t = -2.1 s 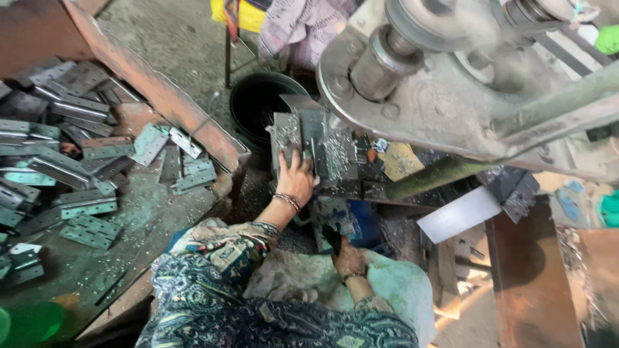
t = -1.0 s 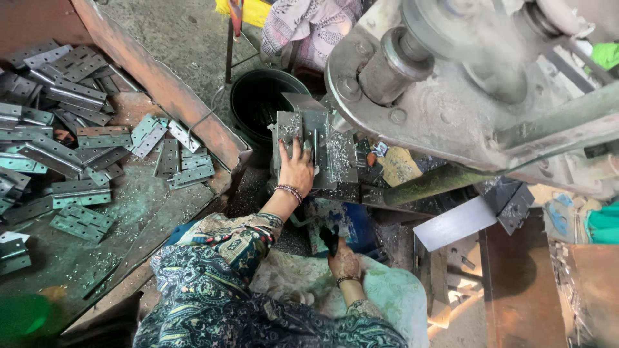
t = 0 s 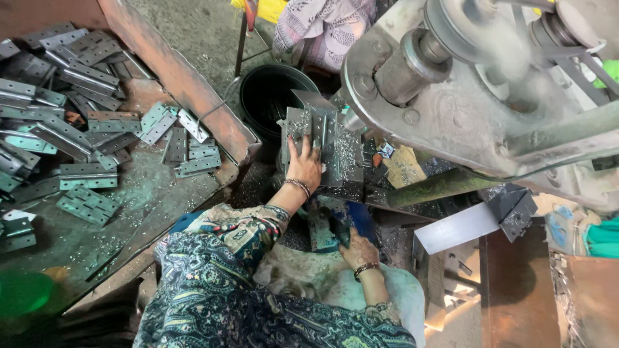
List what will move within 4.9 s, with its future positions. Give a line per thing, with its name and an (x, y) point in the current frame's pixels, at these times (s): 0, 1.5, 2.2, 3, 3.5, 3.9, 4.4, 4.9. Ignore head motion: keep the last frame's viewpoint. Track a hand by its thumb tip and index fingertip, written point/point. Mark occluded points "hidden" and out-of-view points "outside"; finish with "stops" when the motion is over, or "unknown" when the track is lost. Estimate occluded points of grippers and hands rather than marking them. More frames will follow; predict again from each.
dark-gripped lever handle: (340, 231) (354, 226) (347, 223) (334, 219) (339, 226) (338, 229) (331, 233) (332, 236)
steel hinge: hidden hidden hidden (302, 153) (318, 154) (317, 151) (319, 146) (320, 145)
steel hinge: (198, 165) (206, 170) (197, 176) (187, 179) stops
left hand: (319, 168)/(316, 156) (221, 172)/(211, 149) (198, 158)/(203, 154) (303, 158)/(307, 140) (323, 190)/(327, 173) (317, 180)/(321, 166) (312, 173)/(313, 157) (316, 170)/(312, 157)
right hand: (338, 245)/(352, 225) (355, 240)/(362, 218) (348, 238)/(355, 220) (335, 235)/(347, 217) (338, 242)/(350, 218) (336, 244)/(349, 225) (329, 248)/(343, 224) (329, 250)/(342, 233)

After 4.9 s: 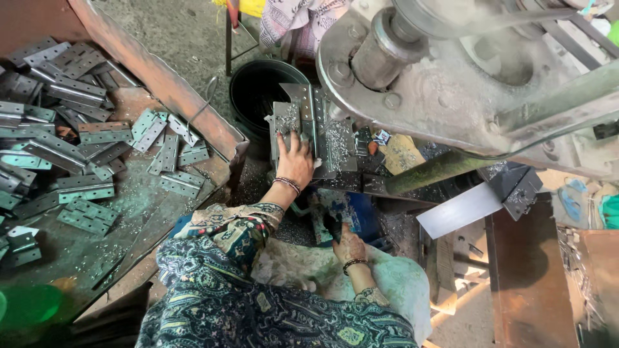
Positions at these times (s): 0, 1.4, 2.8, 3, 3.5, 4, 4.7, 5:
dark-gripped lever handle: (334, 227) (332, 228) (338, 214) stops
steel hinge: (313, 137) (312, 130) (316, 144) (315, 141) (321, 164) (326, 182) (316, 151) (316, 152)
left hand: (311, 163)/(306, 150) (312, 161)/(308, 149) (313, 191)/(312, 171) (313, 173)/(314, 148) (309, 187)/(312, 170) (308, 193)/(317, 181) (298, 161)/(306, 144) (317, 178)/(312, 168)
right hand: (332, 241)/(344, 223) (330, 238)/(340, 220) (338, 231)/(351, 212) (339, 229)/(351, 209) (338, 229)/(351, 212) (331, 215)/(343, 192) (317, 184)/(313, 164) (337, 217)/(341, 196)

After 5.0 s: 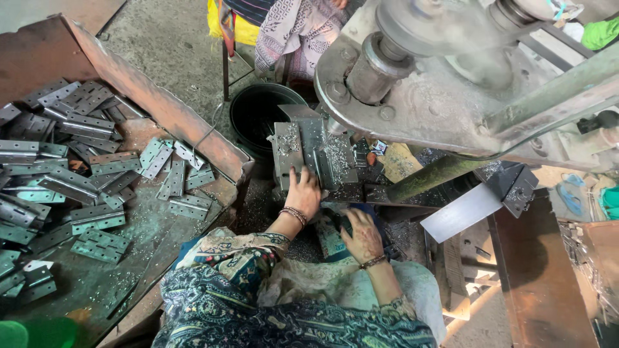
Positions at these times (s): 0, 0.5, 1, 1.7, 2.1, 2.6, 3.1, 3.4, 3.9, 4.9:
dark-gripped lever handle: (341, 222) (339, 245) (345, 241) (337, 244) (348, 235) (344, 235) (357, 227) (356, 228) (347, 229) (339, 234)
steel hinge: (316, 168) (313, 162) (312, 155) (312, 143) (311, 139) (309, 133) stops
steel hinge: (190, 207) (190, 207) (190, 207) (190, 207) (190, 207) (190, 207) (196, 207) (195, 204) (193, 205) (296, 182)
left hand: (318, 193)/(313, 184) (314, 186)/(308, 180) (310, 175)/(308, 166) (311, 166)/(307, 159) (312, 172)/(309, 158) (295, 162)/(292, 142) (191, 196)/(198, 186) (201, 203)/(206, 192) (188, 205)/(198, 190) (286, 172)/(283, 147)
right hand: (342, 230)/(344, 209) (341, 259)/(351, 236) (347, 262)/(357, 238) (339, 262)/(350, 237) (353, 253)/(363, 225) (346, 258)/(357, 229) (366, 244)/(369, 219) (365, 247)/(369, 222) (354, 248)/(361, 223) (347, 253)/(354, 231)

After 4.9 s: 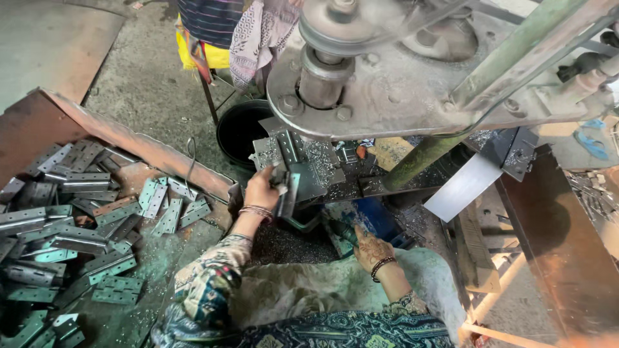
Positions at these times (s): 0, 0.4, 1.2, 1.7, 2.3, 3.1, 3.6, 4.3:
steel hinge: (286, 193) (304, 179) (300, 165) (296, 160) (296, 156) (294, 145) (293, 145) (306, 177)
left hand: (277, 184)/(270, 161) (309, 206)/(316, 185) (311, 191)/(309, 179) (303, 182)/(300, 169) (305, 176)/(298, 172) (301, 172)/(296, 159) (303, 174)/(297, 158) (310, 197)/(310, 184)

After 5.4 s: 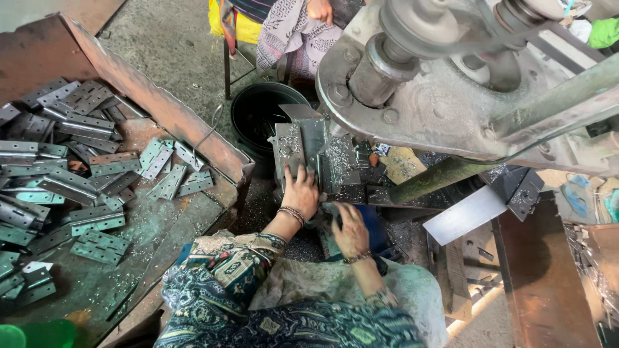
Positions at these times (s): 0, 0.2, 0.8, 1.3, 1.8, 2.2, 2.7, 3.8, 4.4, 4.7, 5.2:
dark-gripped lever handle: (335, 217) (349, 237) (350, 241) (348, 240) (342, 244) (345, 239) (349, 240) (340, 245) (341, 243) (345, 235) (361, 226)
steel hinge: (318, 174) (315, 165) (315, 159) (315, 157) (314, 154) (315, 155) (314, 150) (315, 142) (315, 134) stops
left hand: (320, 193)/(314, 177) (320, 188)/(311, 178) (318, 179)/(310, 170) (320, 177)/(312, 168) (317, 176)/(311, 169) (317, 183)/(310, 175) (319, 190)/(313, 176) (322, 183)/(314, 174) (322, 169)/(314, 155) (298, 162)/(292, 138) (180, 158)/(173, 155)
right hand: (331, 215)/(333, 197) (353, 255)/(364, 232) (356, 262)/(362, 233) (352, 264)/(361, 233) (344, 261)/(355, 237) (349, 259)/(357, 233) (351, 259)/(360, 229) (343, 259)/(350, 237) (344, 260)/(354, 235) (345, 255)/(355, 226) (369, 244)/(373, 218)

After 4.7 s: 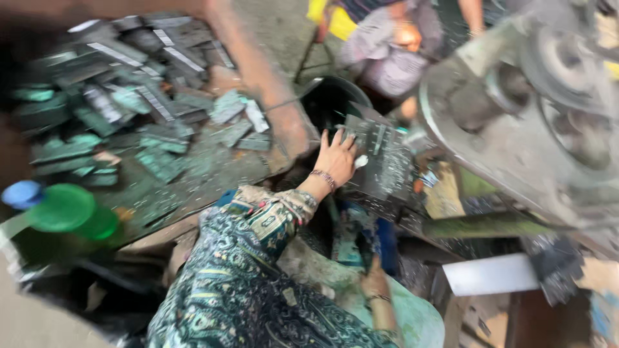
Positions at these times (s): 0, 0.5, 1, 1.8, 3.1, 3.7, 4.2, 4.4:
dark-gripped lever handle: (365, 247) (383, 246) (385, 251) (380, 253) (364, 243) (364, 243) (360, 250) (354, 253)
steel hinge: hidden hidden hidden (247, 130) (327, 145) (364, 174) (365, 169) (366, 169)
left hand: (355, 161)/(358, 138) (250, 118)/(245, 113) (248, 117)/(246, 114) (244, 122)/(241, 122) (338, 152)/(336, 123) (355, 203)/(368, 192) (356, 192)/(354, 185) (355, 190)/(353, 184)
right hand: (357, 266)/(377, 243) (384, 266)/(397, 243) (389, 275)/(399, 250) (384, 278)/(395, 254) (368, 264)/(378, 242) (369, 268)/(379, 247) (360, 271)/(374, 248) (354, 268)/(368, 245)

